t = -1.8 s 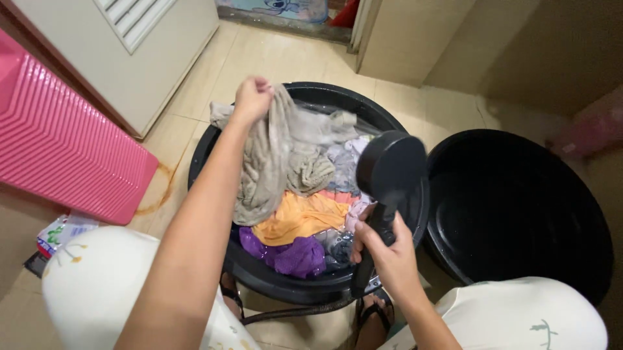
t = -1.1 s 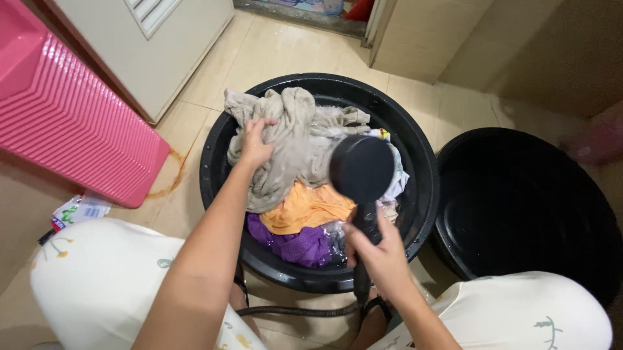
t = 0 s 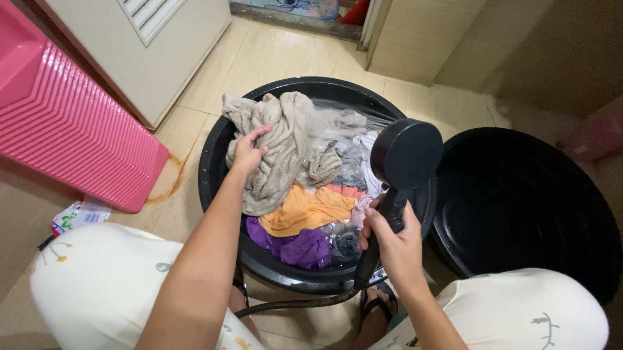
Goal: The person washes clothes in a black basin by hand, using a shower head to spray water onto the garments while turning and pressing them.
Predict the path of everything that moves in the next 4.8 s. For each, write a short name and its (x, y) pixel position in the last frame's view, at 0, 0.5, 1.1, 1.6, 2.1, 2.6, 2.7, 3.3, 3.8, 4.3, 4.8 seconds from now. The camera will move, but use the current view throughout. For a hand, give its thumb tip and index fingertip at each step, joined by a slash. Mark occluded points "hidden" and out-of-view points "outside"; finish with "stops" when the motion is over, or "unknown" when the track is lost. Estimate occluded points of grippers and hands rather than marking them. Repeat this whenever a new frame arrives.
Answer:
black shower head: (400, 175) (374, 186) (338, 203) (332, 201) (366, 177) (402, 173) (389, 178) (392, 189) (383, 184) (407, 170) (369, 182)
beige towel: (280, 148) (280, 147) (278, 140) (278, 141) (287, 134) (290, 134) stops
left hand: (268, 150)/(272, 129) (270, 149)/(272, 130) (270, 170)/(233, 169) (271, 176)/(260, 180) (278, 125)/(263, 124) (314, 137)/(317, 130) (311, 134)/(315, 124) (281, 153)/(287, 150) (296, 173)/(301, 174) stops
right hand: (369, 212)/(372, 207) (352, 227)/(355, 220) (332, 248)/(331, 236) (328, 246)/(328, 239) (348, 220)/(350, 216) (370, 211)/(372, 206) (364, 215)/(365, 212) (367, 226)/(369, 222) (361, 222)/(364, 219) (370, 206)/(374, 202) (345, 222)/(349, 215)

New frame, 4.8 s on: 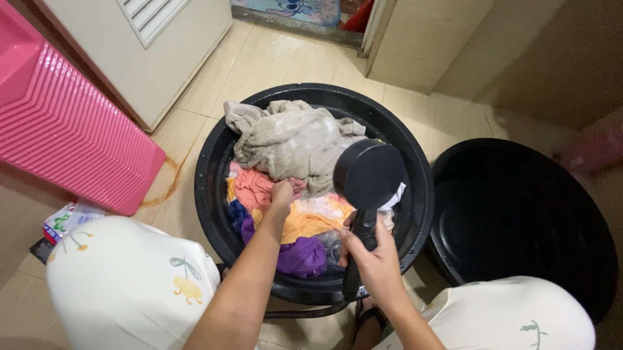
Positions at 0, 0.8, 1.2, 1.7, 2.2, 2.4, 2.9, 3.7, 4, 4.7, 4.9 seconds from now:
black shower head: (368, 192) (343, 200) (368, 191) (358, 193) (346, 199) (378, 187) (408, 184) (405, 181) (397, 182) (375, 191) (366, 191)
right hand: (343, 232)/(347, 225) (331, 240)/(333, 231) (343, 231)/(347, 224) (338, 236)/(340, 226) (332, 239)/(334, 231) (351, 226)/(353, 219) (371, 215)/(376, 213) (369, 216)/(373, 212) (362, 217)/(367, 214) (353, 229)/(355, 222) (347, 230)/(350, 226)

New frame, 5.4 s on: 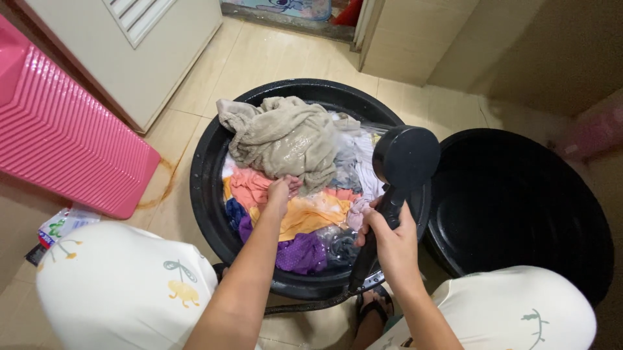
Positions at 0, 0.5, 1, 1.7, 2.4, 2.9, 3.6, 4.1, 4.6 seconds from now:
black shower head: (401, 177) (376, 180) (326, 196) (376, 166) (395, 176) (397, 170) (406, 173) (401, 175) (366, 180)
beige towel: (283, 138) (286, 137) (281, 134) (300, 137) (312, 138) (321, 139) (313, 136) (311, 144) (305, 143)
left hand: (288, 176)/(296, 179) (289, 175)/(297, 179) (260, 152)/(221, 147) (283, 102)/(283, 93) (299, 134)/(262, 122) (312, 116)/(299, 95) (329, 142)/(313, 108) (268, 137)/(276, 136) (270, 144)/(272, 142)
right hand: (367, 209)/(372, 207) (352, 219)/(355, 214) (314, 236)/(318, 228) (346, 205)/(349, 199) (366, 213)/(365, 210) (367, 206)/(369, 202) (372, 206)/(374, 204) (367, 208)/(370, 207) (343, 221)/(347, 216)

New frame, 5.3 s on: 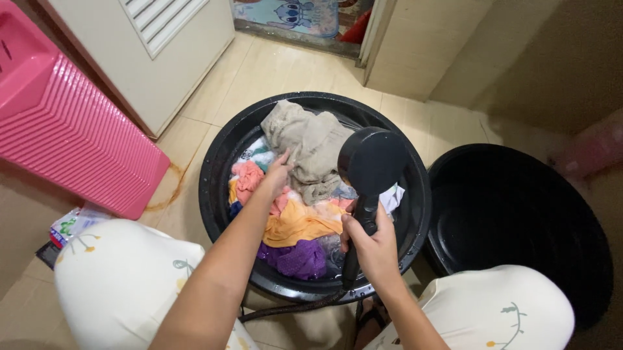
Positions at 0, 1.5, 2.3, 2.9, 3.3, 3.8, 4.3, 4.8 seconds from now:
black shower head: (371, 181) (349, 191) (395, 179) (417, 181) (419, 186) (409, 177) (409, 180) (393, 179)
beige towel: (310, 149) (309, 144) (317, 146) (326, 131) (330, 120) (324, 127) (322, 137) (322, 132)
left hand: (292, 165)/(291, 150) (290, 166)/(289, 146) (309, 143)/(300, 154) (342, 171)/(346, 119) (348, 132)/(337, 98) (325, 170)/(326, 143) (317, 186)/(315, 181) (327, 149)/(334, 152)
right hand: (346, 216)/(350, 212) (337, 231)/(338, 221) (367, 216)/(368, 212) (386, 211)/(387, 208) (384, 217)/(388, 211) (380, 210)/(383, 206) (377, 211)/(380, 209) (365, 215)/(368, 210)

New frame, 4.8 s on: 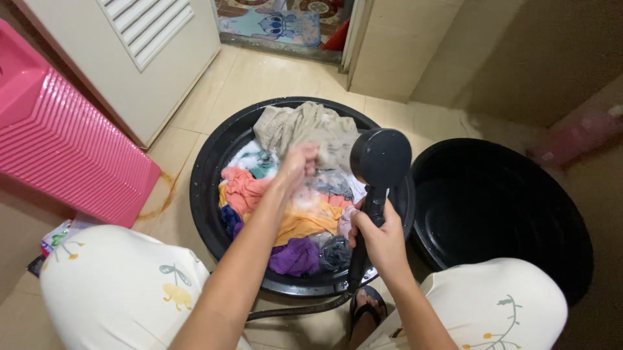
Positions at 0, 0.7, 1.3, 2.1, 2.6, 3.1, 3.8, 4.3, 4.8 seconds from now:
black shower head: (379, 177) (371, 183) (382, 178) (368, 182) (407, 175) (388, 175) (381, 173) (372, 181) (361, 184)
left hand: (316, 153)/(323, 155) (290, 175)/(291, 174) (275, 159)/(273, 162) (297, 160)/(302, 165) (294, 195)/(296, 190) (296, 195)/(298, 192) (299, 194)/(299, 193) (310, 185)/(304, 180) (295, 164)/(297, 166)
right hand: (354, 213)/(357, 208) (351, 219)/(353, 217) (358, 215)/(359, 211) (348, 218)/(351, 215) (370, 203)/(375, 201) (358, 207)/(362, 204) (353, 207)/(356, 202) (352, 218)/(354, 214) (344, 223)/(346, 219)

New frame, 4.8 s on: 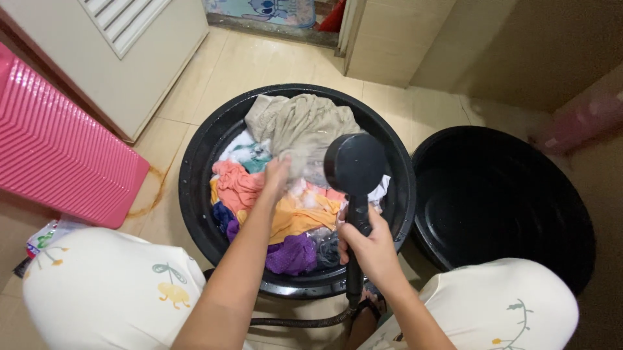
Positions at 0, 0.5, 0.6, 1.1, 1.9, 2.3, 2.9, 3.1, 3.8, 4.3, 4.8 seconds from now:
black shower head: (356, 183) (352, 187) (351, 188) (351, 187) (314, 202) (314, 197) (333, 195) (353, 191) (397, 200) (406, 200) (387, 200)
orange garment: (300, 217) (300, 217) (300, 217) (300, 217) (300, 217) (281, 228) (284, 197) (288, 194) (322, 206) (372, 214) (351, 211)
coral pink garment: (237, 186) (237, 186) (237, 186) (237, 186) (248, 192) (263, 208) (268, 183) (266, 184) (263, 203) (288, 199) (288, 199)
left hand: (288, 157)/(291, 159) (290, 157)/(294, 155) (290, 165)/(292, 163) (294, 173)/(286, 168) (267, 193)/(238, 173) (275, 211)/(268, 215) (269, 205)/(265, 211) (270, 203)/(266, 207) (315, 207)/(303, 193) (354, 218)/(353, 209) (339, 227)/(335, 219)
right hand: (339, 224)/(341, 221) (338, 228)/(339, 222) (339, 229)/(339, 222) (339, 229)/(341, 224) (312, 245)/(313, 240) (310, 239)/(311, 235) (327, 232)/(328, 223) (340, 226)/(342, 226) (368, 235)/(373, 235) (379, 233)/(382, 231) (368, 230)/(372, 219)

